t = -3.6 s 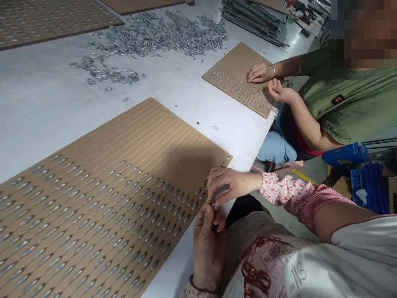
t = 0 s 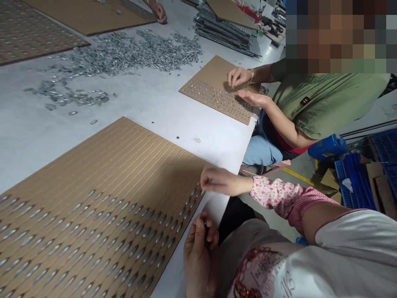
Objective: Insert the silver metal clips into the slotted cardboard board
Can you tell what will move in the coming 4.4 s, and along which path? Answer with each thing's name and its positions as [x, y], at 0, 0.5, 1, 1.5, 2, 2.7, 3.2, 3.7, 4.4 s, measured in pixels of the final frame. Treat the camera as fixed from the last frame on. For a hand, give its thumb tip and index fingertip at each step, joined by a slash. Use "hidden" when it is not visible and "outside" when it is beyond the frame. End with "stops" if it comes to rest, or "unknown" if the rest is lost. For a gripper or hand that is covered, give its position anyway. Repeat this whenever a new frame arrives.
handful of silver metal clips: [207, 234] [205, 235] [207, 237] [208, 238] [204, 246] [196, 253] [195, 249] [199, 243] [202, 251]
left hand: [202, 219]/[207, 218] [201, 221]/[205, 219] [205, 222]/[206, 218] [206, 222]/[207, 218] [201, 227]/[201, 230] [190, 236]/[192, 235] [188, 238]/[182, 225] [189, 233]/[189, 224] [200, 233]/[202, 230]
right hand: [202, 189]/[204, 190] [208, 164]/[209, 166] [207, 167]/[208, 167] [207, 167]/[207, 168] [203, 201]/[201, 196] [177, 210]/[183, 205] [189, 244]/[185, 235] [191, 230]/[188, 227] [183, 201]/[187, 201]

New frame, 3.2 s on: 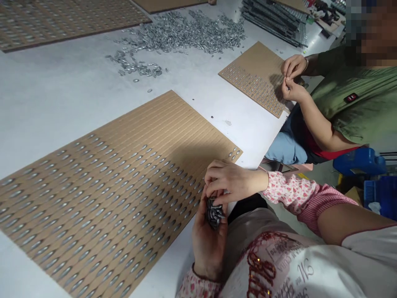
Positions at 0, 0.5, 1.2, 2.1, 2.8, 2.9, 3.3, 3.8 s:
handful of silver metal clips: [214, 214] [218, 210] [221, 216] [219, 214] [224, 217] [224, 217] [223, 212] [223, 207]
left hand: [209, 203]/[206, 191] [210, 200]/[212, 192] [219, 202]/[222, 200] [214, 203]/[217, 195] [222, 202]/[221, 194] [222, 201]/[221, 193] [220, 195]/[219, 199] [221, 193]/[221, 191]
right hand: [213, 206]/[210, 199] [218, 194]/[214, 192] [209, 172]/[211, 174] [227, 188]/[228, 179] [214, 163]/[215, 166] [214, 163]/[215, 166] [223, 195]/[221, 192] [224, 154]/[221, 155]

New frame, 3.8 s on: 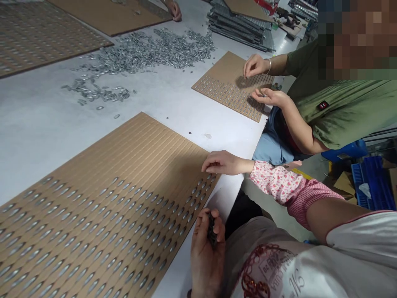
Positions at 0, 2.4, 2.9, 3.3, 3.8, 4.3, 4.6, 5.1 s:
handful of silver metal clips: [212, 231] [211, 220] [210, 226] [214, 229] [217, 226] [219, 227] [219, 226] [215, 232]
left hand: [207, 215]/[208, 212] [208, 209]/[207, 198] [202, 213]/[204, 208] [209, 211]/[214, 210] [214, 212]/[218, 209] [215, 213]/[217, 209] [217, 215]/[216, 211] [212, 216]/[211, 214]
right hand: [206, 172]/[204, 173] [212, 221]/[211, 213] [210, 216]/[215, 216] [214, 163]/[215, 163] [213, 157]/[215, 159] [207, 166]/[212, 159] [206, 169]/[210, 159] [200, 176]/[204, 159]

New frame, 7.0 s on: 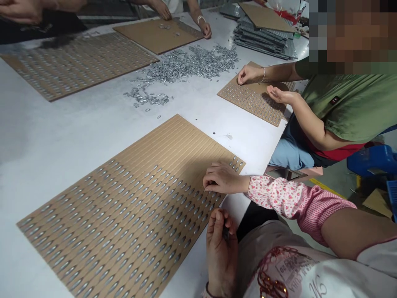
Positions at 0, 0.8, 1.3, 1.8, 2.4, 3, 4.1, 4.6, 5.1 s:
handful of silver metal clips: [225, 232] [224, 229] [224, 224] [226, 226] [225, 217] [226, 217] [227, 214] [227, 218] [230, 217]
left hand: [220, 213]/[221, 214] [217, 211]/[218, 210] [218, 210]/[220, 203] [221, 210]/[221, 204] [220, 209]/[222, 200] [220, 211]/[219, 199] [220, 202]/[224, 200] [224, 203]/[223, 200] [227, 204]/[228, 202]
right hand: [204, 190]/[207, 187] [209, 195]/[210, 191] [211, 182]/[214, 181] [208, 182]/[214, 178] [218, 176]/[221, 177] [215, 173]/[219, 171] [227, 189]/[226, 190] [221, 164]/[218, 167] [219, 166]/[221, 167]

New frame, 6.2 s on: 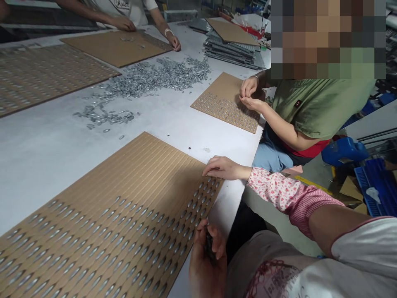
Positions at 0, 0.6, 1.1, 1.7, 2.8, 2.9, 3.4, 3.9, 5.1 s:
handful of silver metal clips: [209, 247] [213, 251] [208, 244] [206, 247] [199, 243] [197, 245] [204, 258] [206, 261] [208, 249]
left hand: [205, 228]/[205, 223] [208, 229]/[209, 223] [200, 227]/[201, 227] [205, 231]/[203, 223] [191, 238]/[185, 224] [190, 240]/[184, 227] [197, 241]/[198, 239] [199, 243]/[200, 238] [202, 240]/[201, 229]
right hand: [207, 177]/[204, 177] [205, 176]/[207, 177] [207, 233]/[204, 224] [209, 170]/[209, 170] [210, 253]/[206, 241] [206, 258]/[205, 247] [181, 211]/[183, 212] [177, 213]/[180, 211] [183, 204]/[187, 203]

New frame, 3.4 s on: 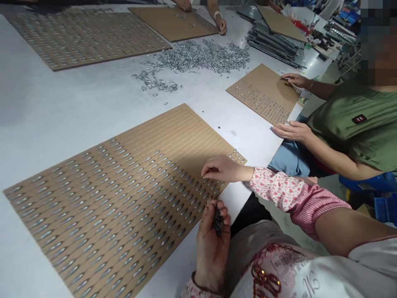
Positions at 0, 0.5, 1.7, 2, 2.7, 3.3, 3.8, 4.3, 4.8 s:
handful of silver metal clips: [218, 219] [220, 222] [220, 215] [219, 213] [223, 214] stops
left hand: [214, 204]/[214, 203] [216, 206]/[216, 203] [216, 206]/[217, 197] [210, 203]/[215, 193] [217, 200]/[219, 197] [226, 203]/[220, 198] [223, 202]/[221, 198] [224, 203]/[221, 200] [219, 196]/[220, 201]
right hand: [204, 177]/[204, 178] [199, 178]/[201, 178] [205, 172]/[208, 173] [206, 180]/[208, 178] [223, 211]/[222, 204] [219, 198]/[221, 194] [213, 164]/[216, 164] [215, 166]/[218, 164] [221, 189]/[219, 185]

